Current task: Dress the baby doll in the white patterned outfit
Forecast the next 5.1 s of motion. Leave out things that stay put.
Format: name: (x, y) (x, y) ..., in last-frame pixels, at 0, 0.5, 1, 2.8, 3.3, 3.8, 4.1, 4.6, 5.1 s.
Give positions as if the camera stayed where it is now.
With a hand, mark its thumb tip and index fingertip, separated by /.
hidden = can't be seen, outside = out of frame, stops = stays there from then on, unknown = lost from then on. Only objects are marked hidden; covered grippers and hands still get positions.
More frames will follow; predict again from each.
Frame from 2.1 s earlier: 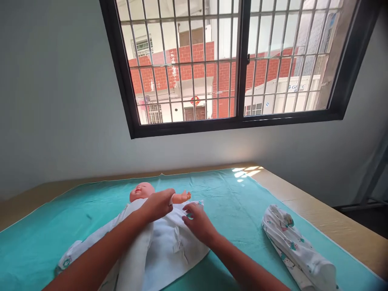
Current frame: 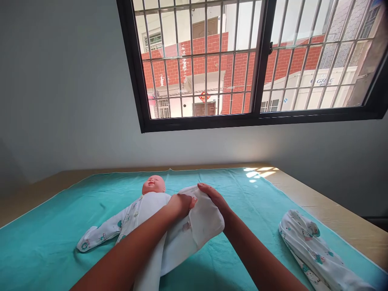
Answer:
baby doll: (147, 215) (146, 219) (144, 225) (187, 203) stops
white patterned baby shirt: (167, 226) (161, 221) (148, 221) (186, 201) stops
right hand: (199, 184)/(202, 194) (171, 214)/(172, 211) (152, 254)/(144, 251) (173, 212)/(170, 216) unknown

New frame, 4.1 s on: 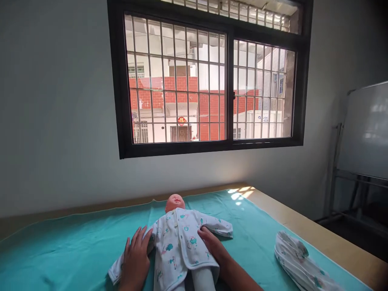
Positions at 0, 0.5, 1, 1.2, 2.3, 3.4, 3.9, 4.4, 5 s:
white patterned baby pants: (300, 263) (300, 263) (300, 263) (317, 288) (216, 244) (176, 285) (170, 270) outside outside
left hand: (138, 251)/(151, 233) (154, 247)/(159, 240) (153, 249)/(158, 241) (152, 248)/(157, 240) (160, 228)/(162, 211) unknown
right hand: (199, 232)/(194, 228) (196, 237)/(191, 227) outside outside/(337, 289) unknown

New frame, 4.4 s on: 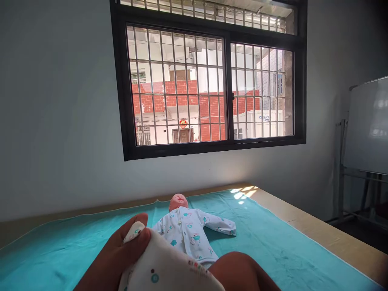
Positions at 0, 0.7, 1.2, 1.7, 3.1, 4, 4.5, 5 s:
white patterned baby pants: (167, 267) (168, 273) (178, 257) (171, 270) (177, 278) (170, 264) outside outside
left hand: (158, 225)/(136, 247) (164, 222)/(175, 223) (190, 288)/(190, 256) unknown
right hand: outside outside (191, 212)/(179, 230) (197, 287)/(165, 275) (202, 224)/(166, 276) (189, 228)/(175, 252) unknown

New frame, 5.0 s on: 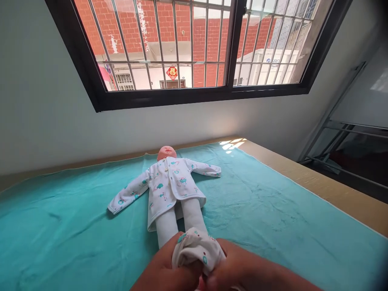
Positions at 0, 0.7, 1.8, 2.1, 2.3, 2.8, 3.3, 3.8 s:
white patterned baby pants: (197, 251) (205, 266) (194, 242) (186, 243) (175, 242) (175, 250) (174, 243) (170, 255)
left hand: (209, 261)/(211, 250) (204, 287)/(202, 262) (186, 237)/(183, 235) (174, 239)/(171, 245) (147, 230)/(142, 239) (168, 225)/(168, 224) (163, 217)/(164, 220) (164, 216)/(163, 221)
right hand: outside/(201, 281) (211, 290)/(208, 283) (220, 242)/(222, 234) (217, 227)/(213, 223) (221, 226)/(216, 223) (221, 246)/(205, 215) (170, 220)/(169, 218) (172, 261)/(168, 243)

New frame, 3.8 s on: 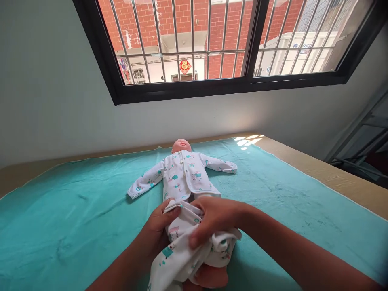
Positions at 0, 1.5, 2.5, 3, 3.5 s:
white patterned baby pants: (188, 242) (200, 224) (191, 226) (195, 225) (187, 228)
left hand: (182, 206)/(179, 210) (196, 245)/(198, 234) (185, 216)/(194, 208) (193, 228)/(203, 210) (181, 224)/(191, 214)
right hand: (192, 249)/(186, 232) (190, 212)/(185, 214) (192, 232)/(182, 219) (195, 216)/(185, 211) unknown

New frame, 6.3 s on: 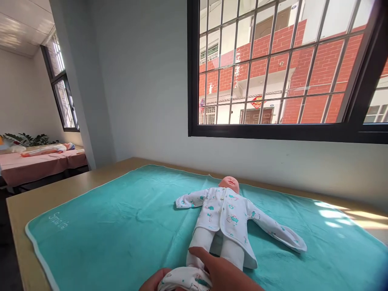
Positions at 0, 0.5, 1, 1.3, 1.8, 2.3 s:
white patterned baby pants: (186, 275) (193, 275) (204, 270) (207, 258) stops

